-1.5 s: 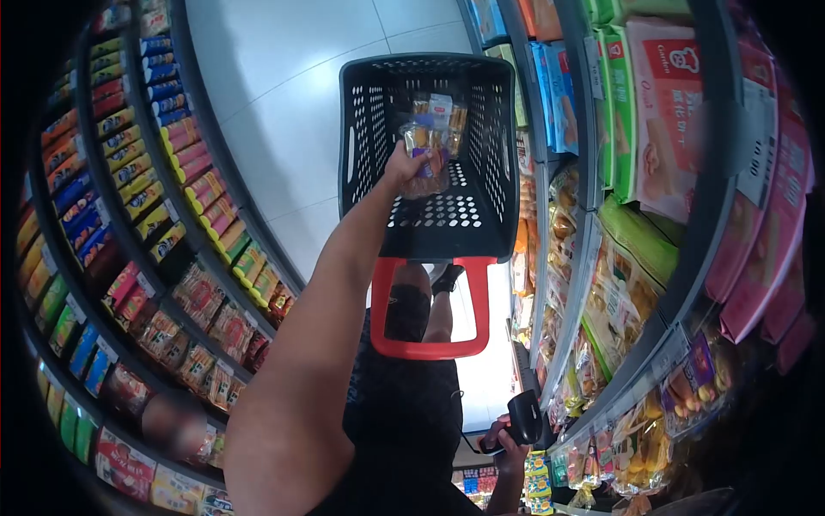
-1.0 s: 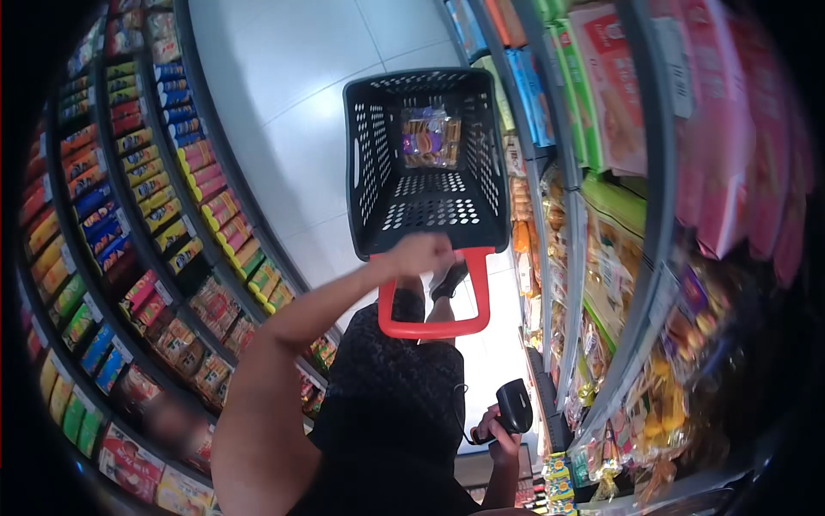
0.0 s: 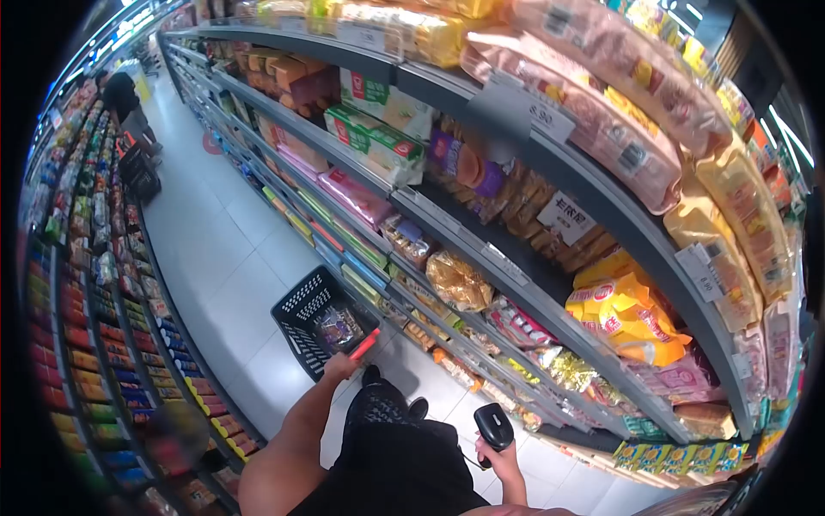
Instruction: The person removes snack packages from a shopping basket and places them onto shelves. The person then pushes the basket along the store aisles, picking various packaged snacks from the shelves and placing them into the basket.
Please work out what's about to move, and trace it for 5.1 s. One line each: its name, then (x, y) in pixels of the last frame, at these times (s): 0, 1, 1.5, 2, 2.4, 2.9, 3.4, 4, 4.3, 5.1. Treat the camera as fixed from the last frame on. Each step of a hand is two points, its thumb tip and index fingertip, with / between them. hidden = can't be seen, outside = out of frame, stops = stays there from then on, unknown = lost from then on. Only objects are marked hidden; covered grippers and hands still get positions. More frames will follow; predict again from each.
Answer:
black shopping basket with red handle: (326, 322) (283, 276) (266, 255) (237, 230) (227, 218) (237, 226) (254, 259) (304, 299) (335, 319) (389, 366)
black handheld barcode scanner: (494, 427) (314, 295) (293, 225) (264, 189) (235, 185) (249, 245) (269, 404) (378, 460) (456, 479) (582, 507)
left hand: (359, 361)/(349, 364) (299, 302)/(300, 304) (280, 275)/(278, 277) (246, 235)/(248, 238) (233, 224)/(234, 227) (243, 247)/(243, 244) (245, 286)/(246, 281) (341, 318)/(342, 314) (389, 329)/(389, 326) (403, 414)/(401, 408)
right hand: (476, 444)/(477, 436) (304, 318)/(309, 309) (283, 237)/(290, 236) (253, 202)/(264, 198) (219, 196)/(231, 196) (227, 247)/(236, 253) (246, 393)/(257, 398) (356, 448)/(365, 450) (437, 470)/(442, 470) (568, 513)/(573, 507)

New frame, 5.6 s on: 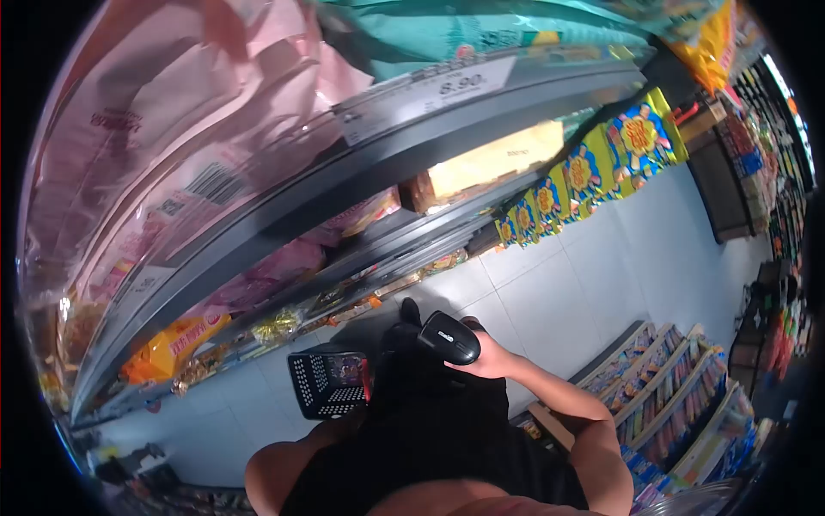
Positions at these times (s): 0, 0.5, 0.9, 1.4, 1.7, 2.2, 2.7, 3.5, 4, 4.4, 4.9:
black shopping basket with red handle: (330, 384) (359, 394) (371, 400) (368, 408) (360, 411) (339, 422) (298, 427) (244, 442) (218, 455) (201, 451) (186, 449)
black handheld barcode scanner: (449, 338) (507, 322) (551, 307) (564, 322) (498, 350) (390, 428) (313, 438) (211, 432) (181, 453) (162, 432) (143, 428)
left hand: (359, 412)/(360, 409) (402, 400)/(401, 404) (413, 397)/(399, 398) (415, 399)/(397, 402) (412, 394)/(401, 397) (387, 400)/(390, 403) (337, 414)/(341, 418) (270, 437)/(273, 436) (234, 450)/(237, 450) (218, 452)/(222, 452) (204, 458)/(207, 457)
right hand: (447, 366)/(445, 349) (530, 338)/(509, 325) (572, 322)/(557, 312) (583, 338)/(577, 330) (515, 370)/(510, 362) (413, 446)/(402, 433) (332, 449)/(322, 441) (221, 444)/(219, 436) (192, 464)/(191, 460) (168, 442)/(167, 435) (148, 437)/(147, 430)

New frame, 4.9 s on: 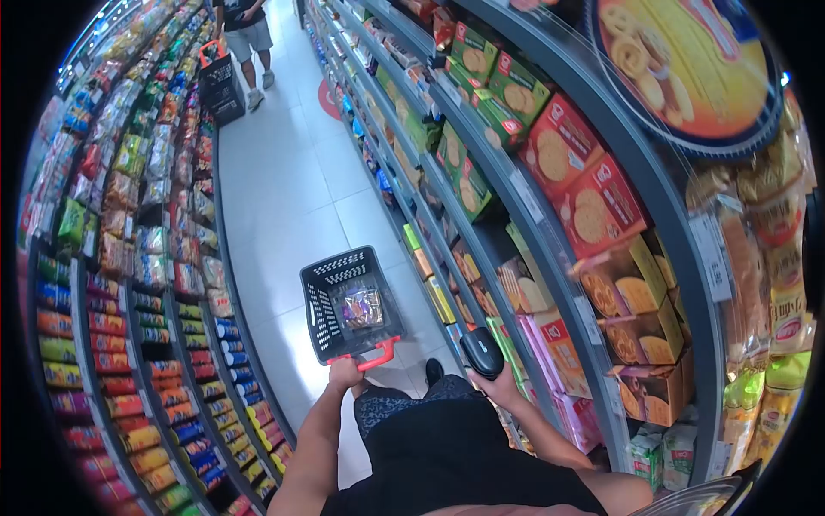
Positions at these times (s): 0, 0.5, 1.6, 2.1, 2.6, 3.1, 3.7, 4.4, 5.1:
black shopping basket with red handle: (351, 306) (314, 226) (295, 112) (287, 86) (293, 75) (283, 58) (279, 41) (275, 30) (270, 22)
black handheld barcode scanner: (482, 353) (371, 249) (328, 93) (313, 70) (338, 43) (306, 27) (302, 20) (299, 1) outside
left hand: (360, 370)/(358, 369) (328, 280)/(328, 282) (299, 145)/(298, 148) (294, 111)/(293, 115) (289, 97)/(288, 100) (284, 77)/(283, 80) (281, 55)/(281, 58) (274, 42)/(274, 44) (270, 31)/(269, 34)
right hand: (469, 373)/(475, 361) (351, 267)/(361, 269) (314, 99)/(320, 104) (298, 75)/(303, 80) (326, 47)/(330, 51) (297, 31)/(301, 31) (293, 23)/(297, 24) (293, 2)/(297, 4) outside

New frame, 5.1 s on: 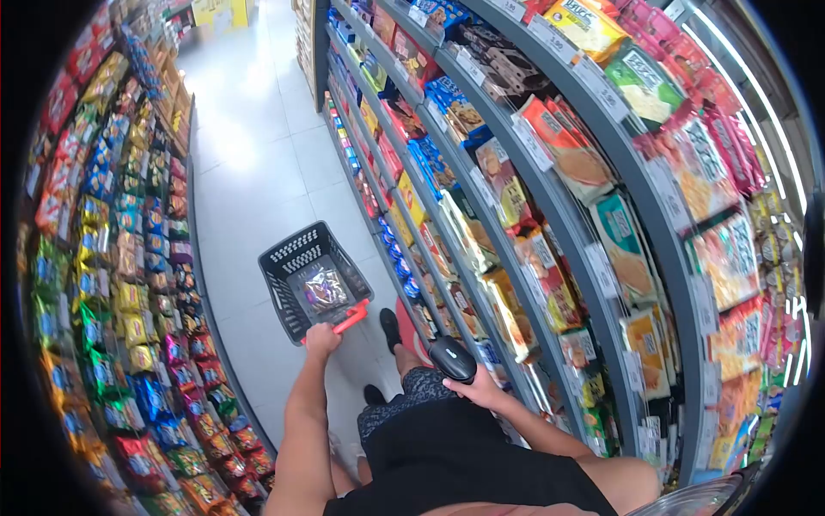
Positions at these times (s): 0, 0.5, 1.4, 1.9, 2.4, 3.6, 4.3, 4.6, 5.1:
black shopping basket with red handle: (316, 281) (292, 240) (270, 156) (263, 138) (265, 128) stops
black handheld barcode scanner: (452, 360) (405, 216) (310, 91) (326, 55) (319, 59) (369, 82) (369, 83) (357, 72) (342, 59)
blue Chips Ahoy cookie pack: (436, 13) (436, 13) (436, 13) (436, 13) (436, 13) (433, 20) outside (337, 39) (316, 49)
left hand: (337, 333)/(333, 334) (301, 269)/(299, 271) (257, 148)/(255, 151) (258, 126)/(256, 128) (259, 112)/(260, 108) (415, 5)/outside outside (316, 30)/(322, 36) (297, 47)/(303, 52)
right hand: (445, 383)/(450, 378) (395, 235)/(397, 229) (295, 96)/(303, 101) (311, 55)/(319, 60) (302, 57)/(311, 63) (352, 80)/(360, 81) (351, 80)/(357, 82) (338, 74)/(348, 73) (324, 64)/(332, 61)

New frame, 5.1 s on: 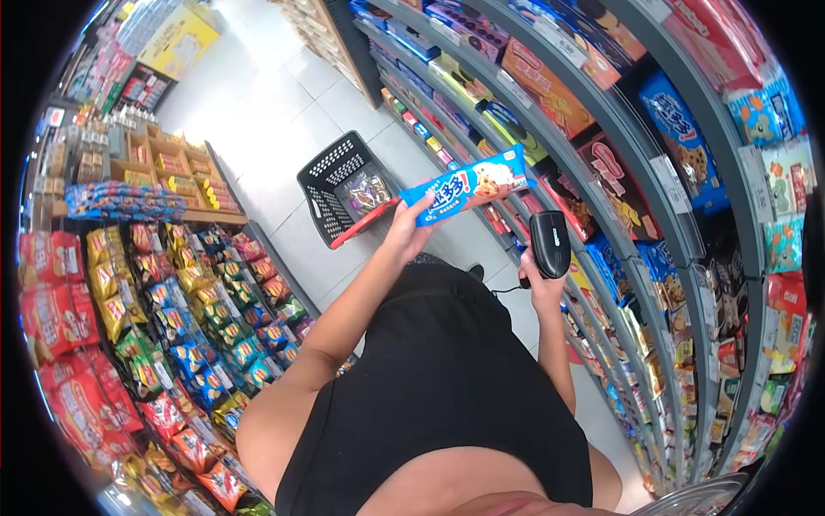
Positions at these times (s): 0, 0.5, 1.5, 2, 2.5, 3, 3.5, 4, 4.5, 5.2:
black shopping basket with red handle: (349, 188) (349, 188) (349, 188) (349, 188) (349, 188) (349, 188) (349, 188) (342, 150) (356, 175) (333, 178)
black handheld barcode scanner: (549, 244) (530, 252) (491, 217) (426, 181) (439, 202) (442, 198) (440, 212) (447, 221) (503, 257) (481, 237)
blue Chips Ahoy cookie pack: (467, 186) (468, 221) (364, 202) (336, 185) (348, 186) (354, 174) (332, 137) stops
left hand: (429, 193)/(435, 183) (435, 221)/(442, 221) (363, 218)/(364, 218) (338, 191)/(336, 199) (353, 196)/(351, 205) (354, 183)/(353, 188) (368, 195)/(370, 195) (370, 220)/(366, 221) (378, 231)/(371, 234) (359, 219)/(354, 222)
right hand: (523, 258)/(529, 241) (508, 267)/(513, 254) (472, 235)/(482, 240) (410, 203)/(419, 198) (428, 219)/(433, 214) (432, 211)/(435, 210) (427, 225)/(433, 223) (432, 231)/(440, 233) (488, 271)/(496, 265) (466, 258)/(474, 251)

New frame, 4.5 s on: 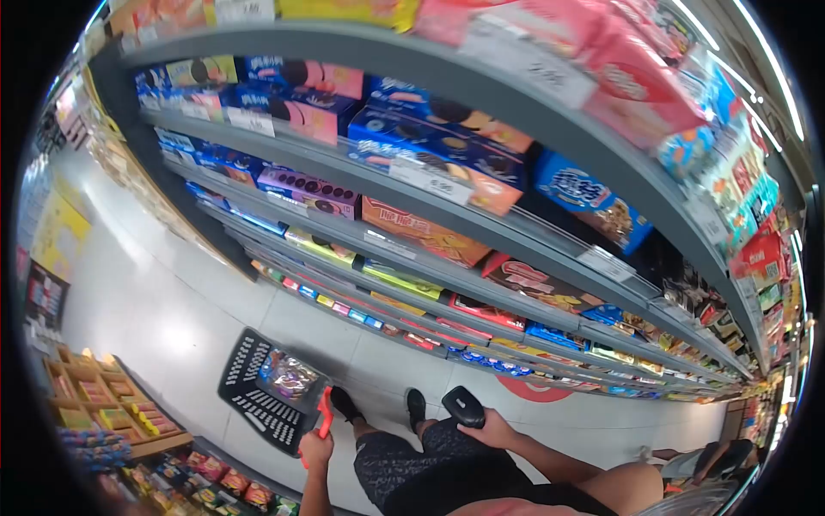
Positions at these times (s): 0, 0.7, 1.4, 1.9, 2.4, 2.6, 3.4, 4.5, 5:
black shopping basket with red handle: (273, 390) (253, 404) (192, 365) (193, 342) (187, 329) (187, 325) (205, 351) (281, 387) (305, 396)
black handheld barcode scanner: (464, 408) (439, 419) (302, 401) (257, 336) (253, 259) (263, 276) (325, 433) (448, 413) (512, 405)
left hand: (326, 432)/(322, 437) (302, 429)/(299, 432) (245, 387)/(244, 388) (240, 373)/(240, 376) (226, 365)/(225, 369) (225, 364)/(225, 368) (248, 364)/(240, 351) (325, 384)/(314, 391) (338, 395)/(327, 402)
right hand: (459, 430)/(461, 417) (436, 444)/(439, 432) (301, 428)/(306, 408) (275, 354)/(275, 343) (236, 284)/(241, 274) (242, 289)/(246, 291) (305, 458)/(317, 443) (433, 432)/(439, 424) (498, 425)/(500, 415)

